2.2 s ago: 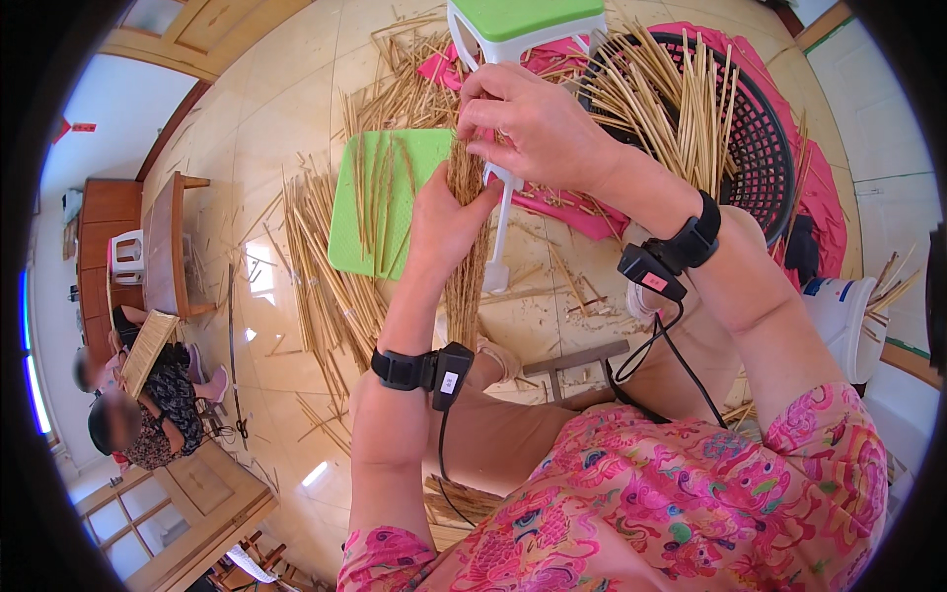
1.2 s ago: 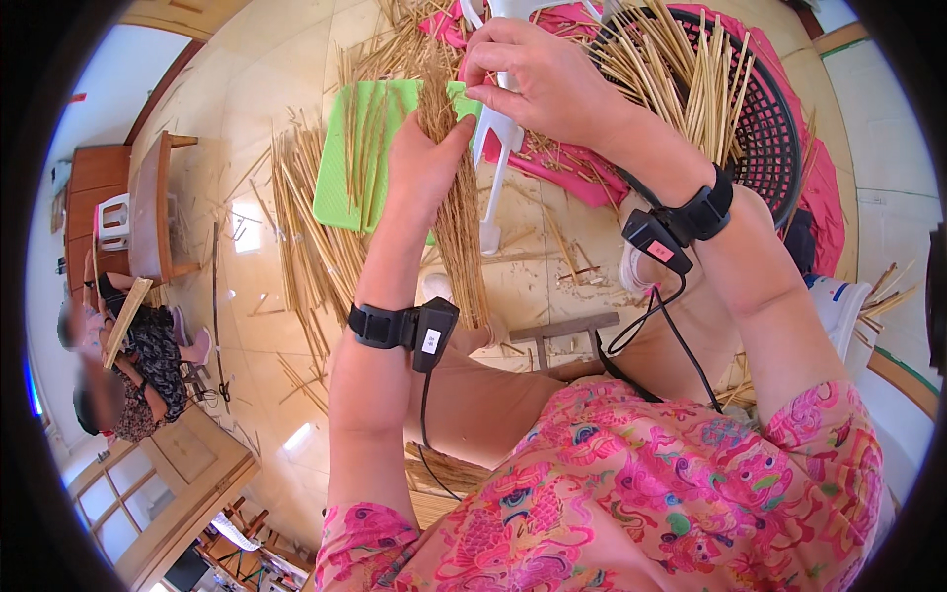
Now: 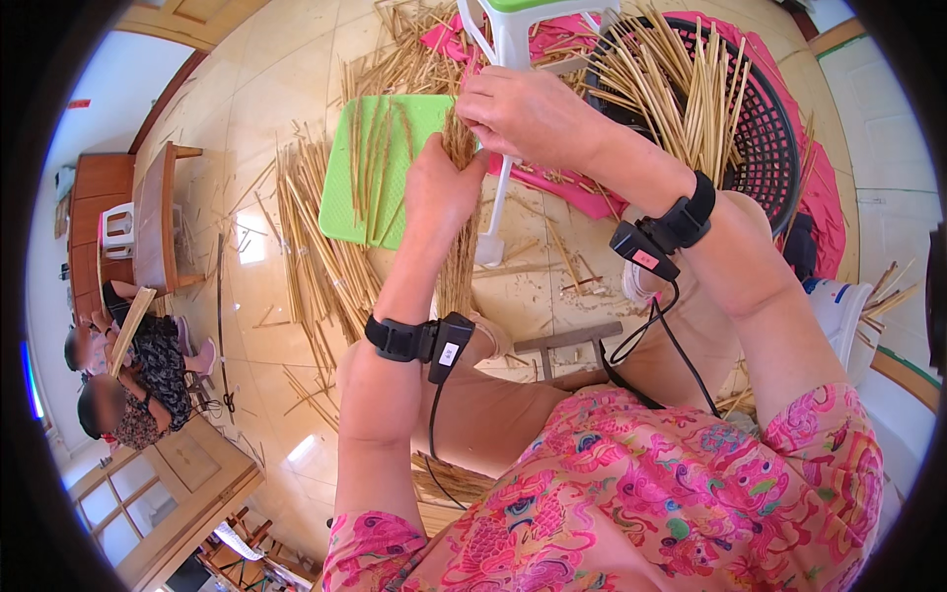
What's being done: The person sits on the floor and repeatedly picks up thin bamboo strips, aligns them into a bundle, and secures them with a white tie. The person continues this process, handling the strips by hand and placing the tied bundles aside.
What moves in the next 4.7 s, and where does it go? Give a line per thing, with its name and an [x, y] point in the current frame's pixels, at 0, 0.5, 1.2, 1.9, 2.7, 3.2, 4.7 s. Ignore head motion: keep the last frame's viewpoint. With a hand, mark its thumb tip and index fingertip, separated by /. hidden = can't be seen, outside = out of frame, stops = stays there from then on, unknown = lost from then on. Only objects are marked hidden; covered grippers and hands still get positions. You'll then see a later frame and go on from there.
left hand: [487, 152]/[452, 152] [482, 148]/[452, 150] [490, 146]/[479, 145] [500, 148]/[491, 141] [482, 154]/[450, 150] stops
right hand: [483, 126]/[476, 115] [489, 116]/[450, 94] [489, 119]/[493, 108] [502, 97]/[498, 83] [489, 118]/[491, 105] [488, 113]/[482, 99] [477, 111]/[477, 97]

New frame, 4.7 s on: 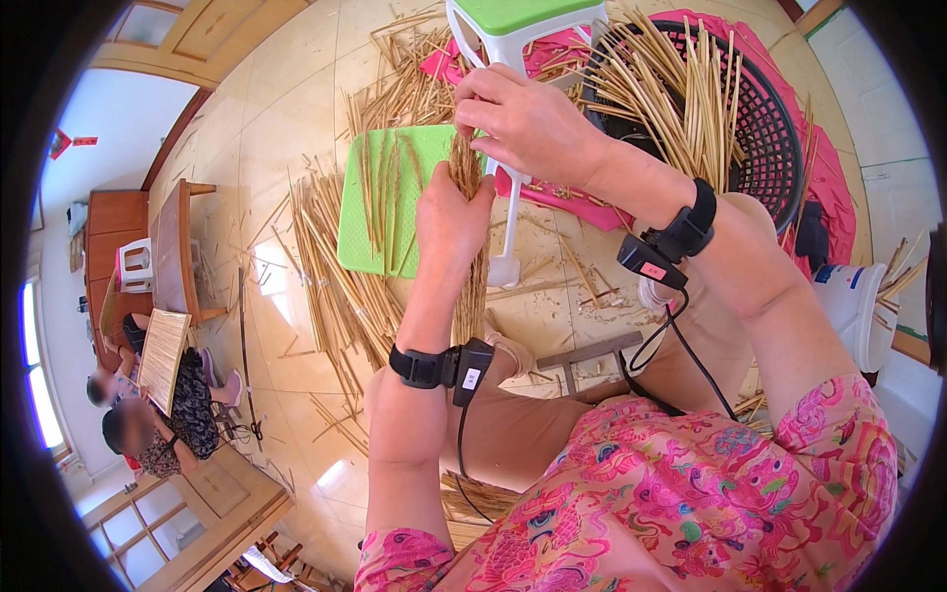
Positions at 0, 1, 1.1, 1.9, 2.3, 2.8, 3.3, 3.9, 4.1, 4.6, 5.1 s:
bundle of thin dried straw stalks: [472, 255] [474, 254] [474, 254] [474, 258] [487, 260] [496, 259] [488, 239] [485, 220] [486, 213] [474, 226] [473, 233]
left hand: [491, 179]/[458, 180] [492, 180]/[459, 182] [493, 181]/[459, 183] [490, 180]/[457, 183] [498, 174]/[471, 179] [500, 176]/[485, 175] [505, 171]/[505, 167] [517, 182]/[473, 161] [468, 187]/[445, 145] [492, 174]/[490, 160] [492, 174]/[487, 178]
right hand: [478, 140]/[476, 127] [488, 134]/[477, 123] [485, 135]/[474, 123] [486, 143]/[483, 134] [485, 143]/[492, 133] [541, 40]/[549, 42] [486, 115]/[488, 94] [465, 157]/[470, 135] [466, 155]/[468, 144] [473, 129]/[467, 85] [491, 126]/[486, 115]

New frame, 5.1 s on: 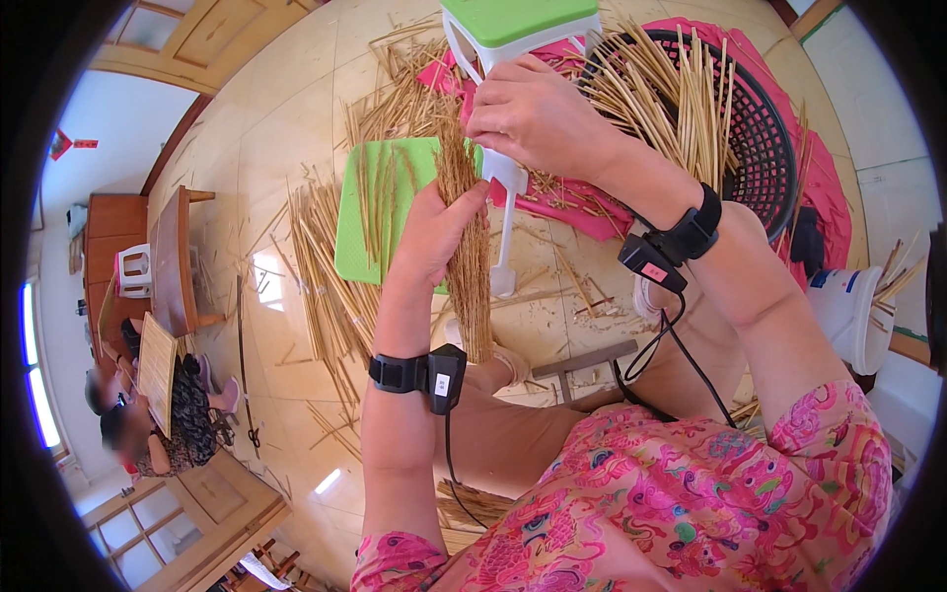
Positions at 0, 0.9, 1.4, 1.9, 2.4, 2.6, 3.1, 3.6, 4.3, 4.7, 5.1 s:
bundle of thin dried straw stalks: [468, 244] [466, 269] [462, 261] [472, 254] [478, 266] [464, 270] [468, 263] [489, 281] [468, 259] [472, 239] [477, 219]
left hand: [486, 186]/[481, 190] [477, 193]/[486, 203] [462, 180]/[476, 189] [482, 179]/[491, 190] [490, 194]/[498, 209] [460, 181]/[475, 195] [473, 180]/[482, 193] [520, 219]/[520, 232] [441, 189]/[477, 177] [474, 181]/[472, 166] [503, 217]/[451, 158]
right hand: [485, 139]/[479, 128] [538, 79]/[542, 77] [485, 110]/[485, 101] [493, 133]/[496, 131] [534, 87]/[530, 84] [530, 152]/[521, 146] [481, 136]/[480, 132] [506, 69]/[514, 67] [477, 186]/[473, 166] [466, 196]/[473, 178] [456, 183]/[455, 171]

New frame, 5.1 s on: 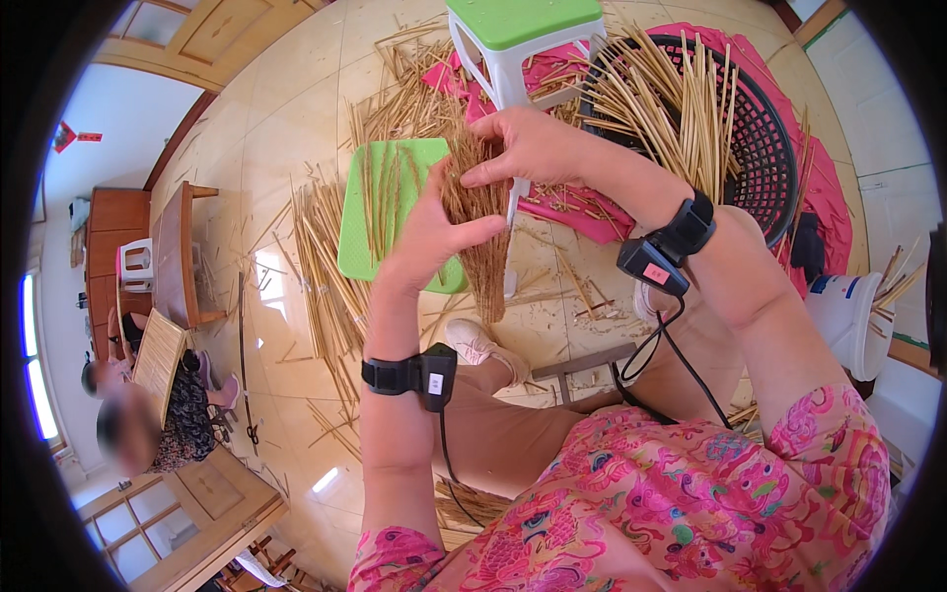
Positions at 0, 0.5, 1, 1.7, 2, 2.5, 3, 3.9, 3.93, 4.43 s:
bundle of thin dried straw stalks: [481, 219] [495, 249] [471, 252] [471, 254] [469, 255] [469, 255] [484, 269] [461, 240] stops
left hand: [507, 217]/[456, 159] [514, 215]/[524, 184] [488, 187]/[477, 184] [494, 184]/[484, 184] [490, 187]/[483, 190] [489, 195]/[480, 191] [501, 202]/[496, 201] [480, 196]/[444, 182] stops
right hand: [461, 183]/[460, 172] [481, 195]/[464, 183] [470, 144]/[478, 133] [478, 140]/[485, 138] [482, 132]/[479, 120] [489, 151]/[486, 142] [528, 58]/[527, 50] [481, 143]/[482, 133] [482, 143]/[483, 133] [490, 147]/[493, 139]

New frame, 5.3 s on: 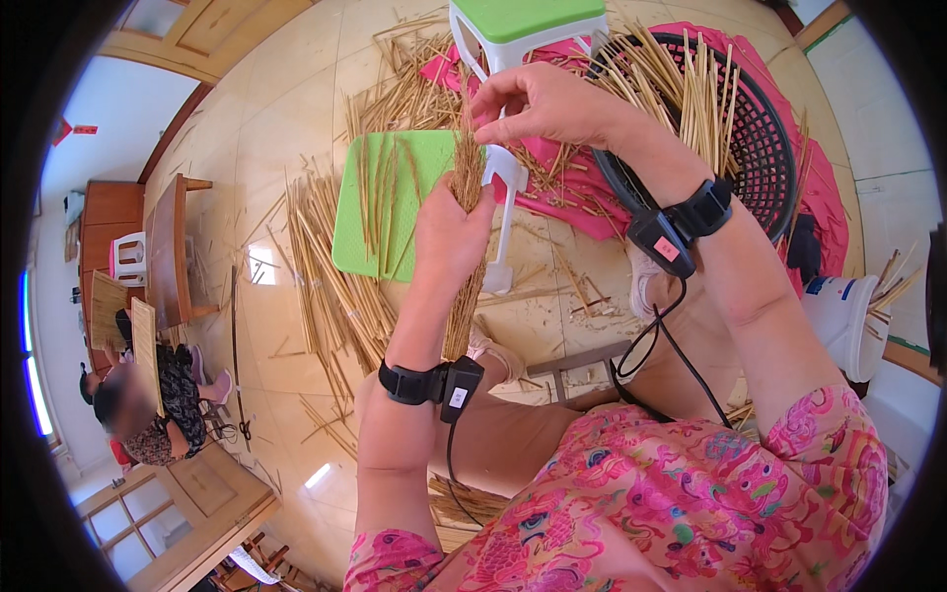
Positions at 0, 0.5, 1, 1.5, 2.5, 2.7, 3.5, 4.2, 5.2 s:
bundle of thin dried straw stalks: [466, 249] [474, 253] [492, 264] [462, 237] [480, 236] [474, 241] [461, 243] [459, 238] [485, 251]
left hand: [489, 188]/[470, 177] [497, 189]/[487, 181] [519, 206]/[502, 196] [496, 183]/[443, 162] [500, 185]/[488, 166] [481, 180]/[476, 177] [472, 176]/[453, 171] [474, 180]/[445, 169] [500, 188]/[483, 180]
right hand: [482, 136]/[483, 128] [489, 135]/[486, 127] [527, 58]/[536, 55] [460, 189]/[470, 153] [473, 174]/[460, 151] [473, 152]/[467, 130] [481, 141]/[482, 135] [472, 138]/[481, 133] [536, 52]/[548, 52]

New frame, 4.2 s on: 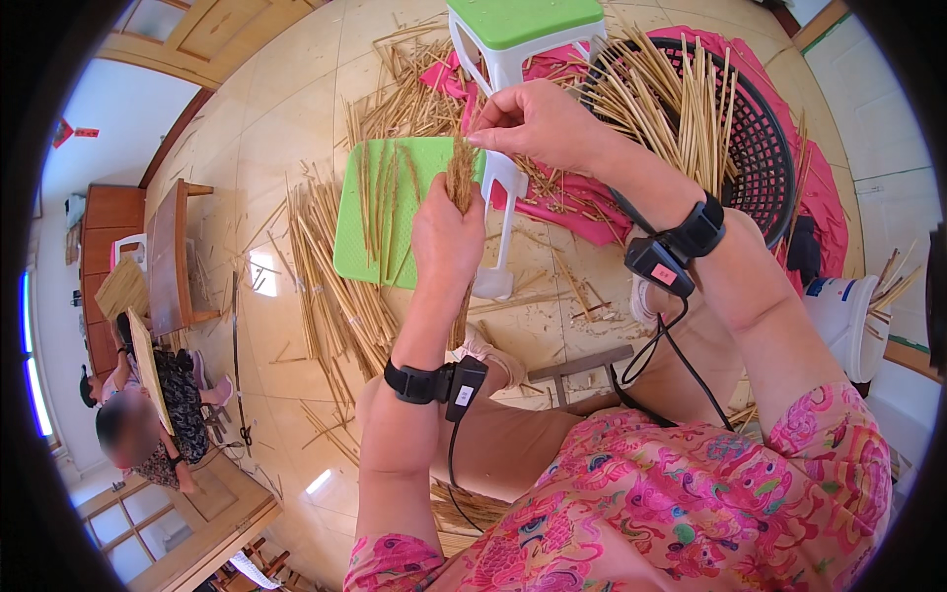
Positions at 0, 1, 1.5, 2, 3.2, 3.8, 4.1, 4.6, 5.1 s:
bundle of thin dried straw stalks: [460, 244] [486, 257] [473, 270] [481, 275] [482, 278] [479, 280] [484, 283] [483, 263] [487, 252]
left hand: [475, 187]/[446, 176] [502, 195]/[485, 187] [469, 178]/[493, 189] [473, 174]/[512, 198] [450, 170]/[485, 199] [458, 171]/[489, 201] [468, 169]/[491, 198] [480, 175]/[486, 192] [486, 187]/[499, 170]
right hand: [473, 145]/[482, 140] [536, 58]/[548, 58] [492, 121]/[487, 104] [487, 131]/[473, 119] [474, 127]/[476, 129] [485, 155]/[485, 149] [483, 144]/[494, 134] [495, 170]/[499, 167] [477, 160]/[481, 164]

